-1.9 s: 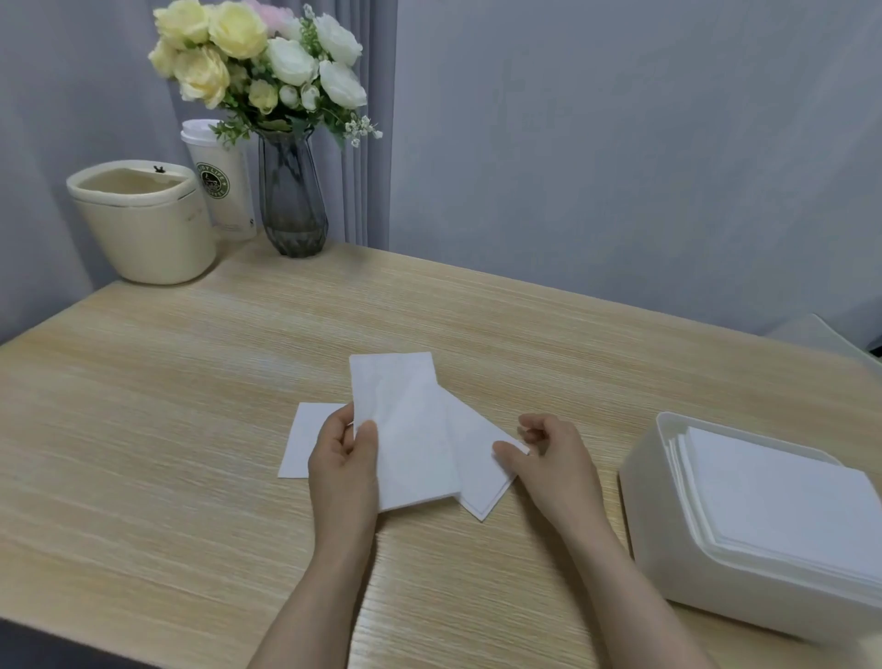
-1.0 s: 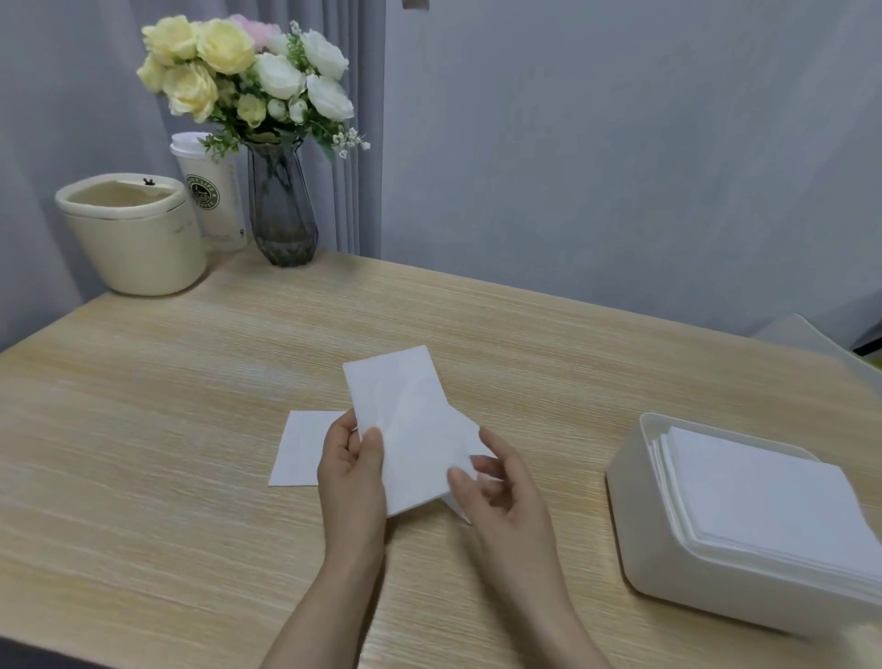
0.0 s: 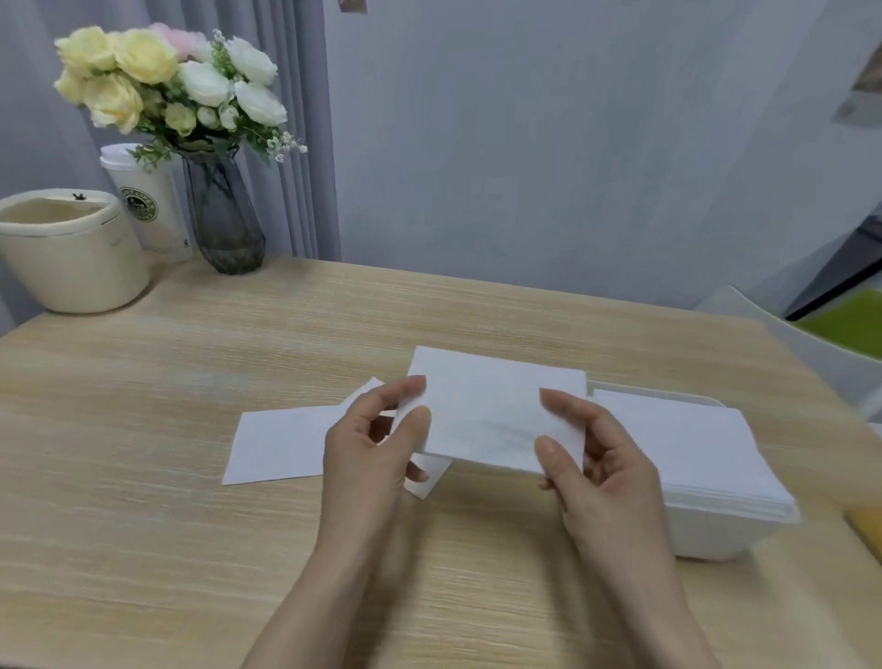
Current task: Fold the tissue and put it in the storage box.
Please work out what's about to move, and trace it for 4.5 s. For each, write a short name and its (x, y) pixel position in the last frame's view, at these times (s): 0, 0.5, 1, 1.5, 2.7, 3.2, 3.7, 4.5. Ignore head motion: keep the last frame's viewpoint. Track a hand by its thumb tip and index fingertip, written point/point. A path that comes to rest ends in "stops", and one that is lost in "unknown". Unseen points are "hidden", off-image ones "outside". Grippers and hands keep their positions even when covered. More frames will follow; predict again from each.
white folded tissue stack: (493, 410) (675, 432) (667, 439) (665, 441) (680, 442) stops
white folded tissue: (375, 395) (375, 395) (375, 395) (375, 395) (375, 395) (375, 395) (380, 426) (408, 426)
left hand: (422, 410)/(425, 378) (621, 434)/(633, 411) (620, 438)/(631, 423) (631, 459)/(641, 461) (381, 429)/(401, 408) (345, 441)/(362, 415) (337, 441)/(354, 415) (340, 442)/(361, 424)
right hand: (538, 440)/(540, 400) (752, 450)/(749, 433) (761, 457)/(749, 442) (729, 474)/(694, 472) (477, 468)/(465, 432) (415, 435)/(435, 400) (441, 420)/(431, 439) (478, 418)/(464, 429)

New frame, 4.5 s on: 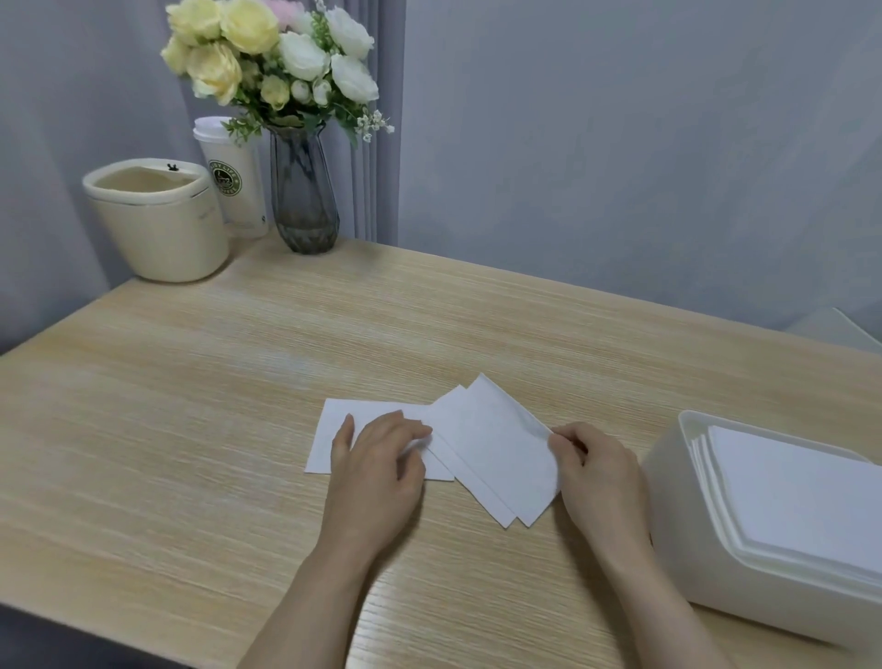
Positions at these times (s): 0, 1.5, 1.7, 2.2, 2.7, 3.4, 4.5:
white folded tissue: (502, 446) (411, 441) (409, 439) (409, 439) (378, 493) (412, 444) (381, 430)
white folded tissue: (464, 457) (492, 451) (498, 448) (510, 433) (422, 431) (413, 437) (383, 426)
white folded tissue: (361, 426) (361, 426) (361, 426) (361, 426) (361, 426) (361, 426) (447, 437)
left hand: (410, 444)/(432, 427) (372, 421)/(389, 409) (371, 420)/(385, 417) (366, 416)/(383, 412) (368, 422)/(387, 409) (372, 403)/(390, 410) (342, 415)/(354, 410)
right hand: (560, 437)/(544, 447) (522, 449)/(528, 459) (539, 450)/(539, 461) (553, 443)/(544, 454) (471, 452)/(466, 460) (456, 457)/(453, 461) (457, 422)/(467, 426)

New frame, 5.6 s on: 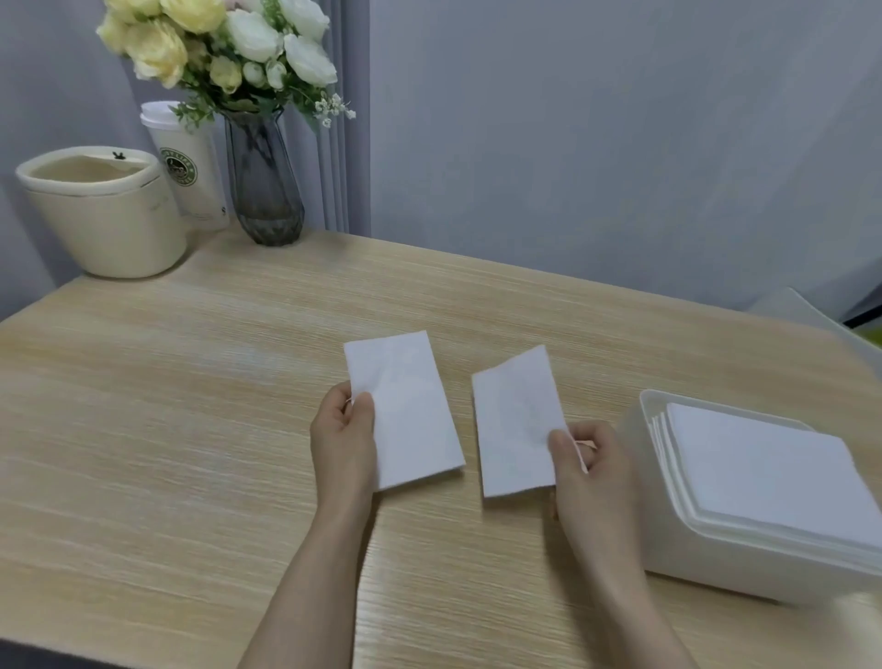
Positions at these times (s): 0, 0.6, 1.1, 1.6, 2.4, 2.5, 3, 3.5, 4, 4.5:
white folded tissue: (405, 408) (429, 426) (411, 433) hidden hidden hidden hidden hidden hidden hidden
white folded tissue: (520, 423) (496, 422) (461, 423) (454, 426) (454, 425) (454, 430) (473, 383) (637, 411) (881, 475) (873, 490)
left hand: (363, 397)/(379, 390) (403, 406)/(424, 400) (408, 407)/(431, 404) (419, 404)/(436, 405) (422, 404)/(435, 392) (429, 407)/(437, 392) (441, 396)/(438, 366) (530, 395)/(528, 356) (746, 461)/(734, 423) (766, 470)/(725, 433)
right hand: (555, 430)/(552, 442) (528, 447)/(506, 453) (498, 447)/(480, 442) (488, 453)/(471, 446) (477, 451)/(503, 397) (482, 457)/(497, 396) (499, 440)/(513, 395) (664, 416)/(667, 388) (854, 454)/(870, 431) (855, 479)/(859, 456)

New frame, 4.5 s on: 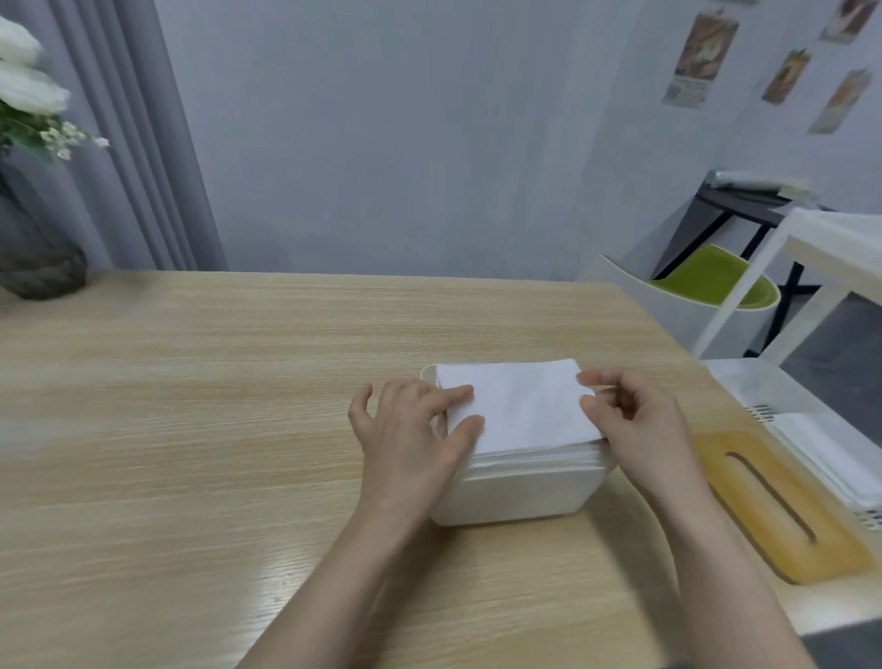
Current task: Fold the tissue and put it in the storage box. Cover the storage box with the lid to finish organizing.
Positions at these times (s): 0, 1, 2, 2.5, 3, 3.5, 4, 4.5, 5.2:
white folded tissue: (518, 406) (511, 413) (549, 404) (542, 408) (534, 426) (547, 413) (489, 431) stops
left hand: (490, 411)/(478, 387) (484, 421)/(482, 378) (556, 413)/(556, 346) (540, 395)/(530, 389) (520, 427)/(524, 399) (552, 422)/(561, 375) (745, 387)/(746, 358) (769, 422)/(755, 404) (771, 422)/(756, 403)
right hand: (582, 398)/(576, 380) (568, 428)/(560, 392) (569, 411)/(542, 336) (587, 373)/(557, 359) (578, 391)/(552, 373) (587, 382)/(568, 356) (781, 395)/(784, 376) (803, 437)/(822, 426) (845, 454)/(832, 442)

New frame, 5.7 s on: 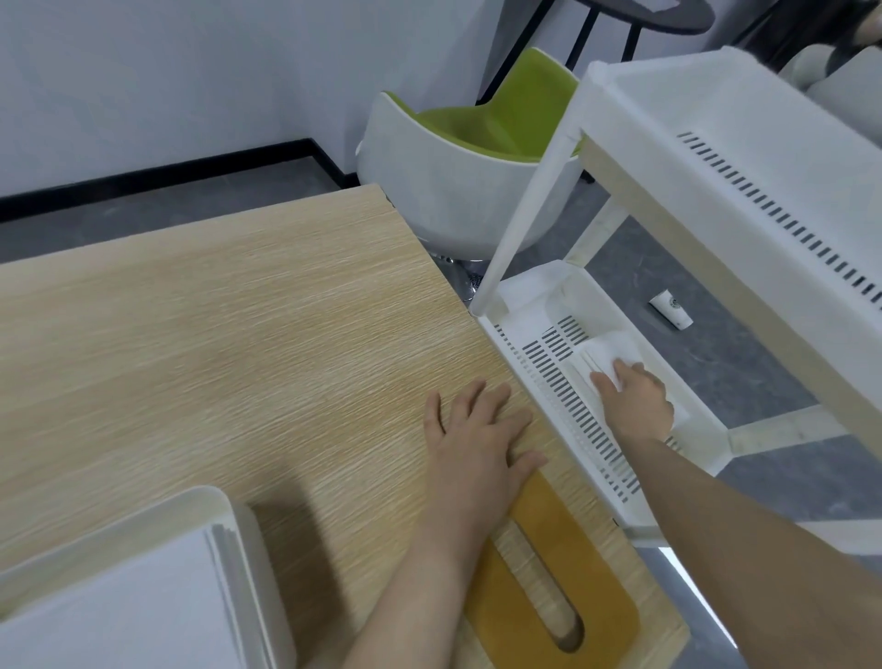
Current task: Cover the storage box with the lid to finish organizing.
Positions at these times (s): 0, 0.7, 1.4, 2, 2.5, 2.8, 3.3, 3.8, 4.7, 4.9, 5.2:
white folded tissue: (622, 364) (626, 366) (544, 396) (338, 548) outside outside outside outside outside outside outside
left hand: (552, 443)/(538, 398) (547, 444)/(536, 403) (506, 402)/(483, 332) (203, 598)/(153, 469) outside outside outside outside/(9, 614) outside/(62, 654) outside outside
right hand: (602, 373)/(618, 367) (645, 392)/(635, 358) (584, 441)/(557, 368) (522, 495)/(468, 447) (197, 656)/(191, 465) outside/(172, 504) (227, 630)/(187, 495) outside/(16, 592) outside/(6, 627) outside/(169, 666) outside/(178, 657)

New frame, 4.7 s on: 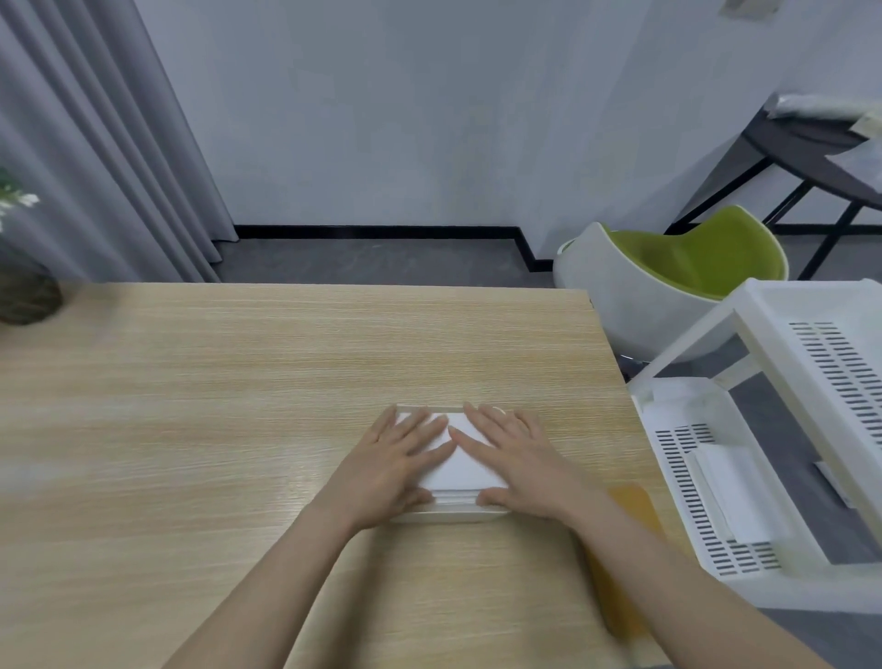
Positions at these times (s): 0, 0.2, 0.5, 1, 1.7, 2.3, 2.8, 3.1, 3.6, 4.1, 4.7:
slotted wooden lid: (620, 555) (620, 555) (620, 555) (620, 555) (620, 555) (625, 563) (652, 524) (561, 463) (449, 452) (449, 455) (448, 460)
left hand: (429, 502)/(450, 442) (440, 485)/(449, 459) (434, 494)/(451, 470) (425, 512)/(453, 474) (571, 547)/(588, 525) (572, 586)/(609, 556) (630, 579)/(657, 537) (549, 528)/(575, 492) (449, 510)/(459, 471) (446, 504)/(446, 468) (436, 505)/(443, 473)
right hand: (472, 488)/(452, 420) (478, 484)/(469, 472) (474, 491)/(468, 473) (472, 488)/(464, 468) (584, 538)/(599, 489) (638, 564)/(651, 526) (663, 516)/(661, 464) (583, 456)/(575, 404) (480, 440)/(473, 389) (479, 437)/(468, 399) (467, 449)/(465, 399)

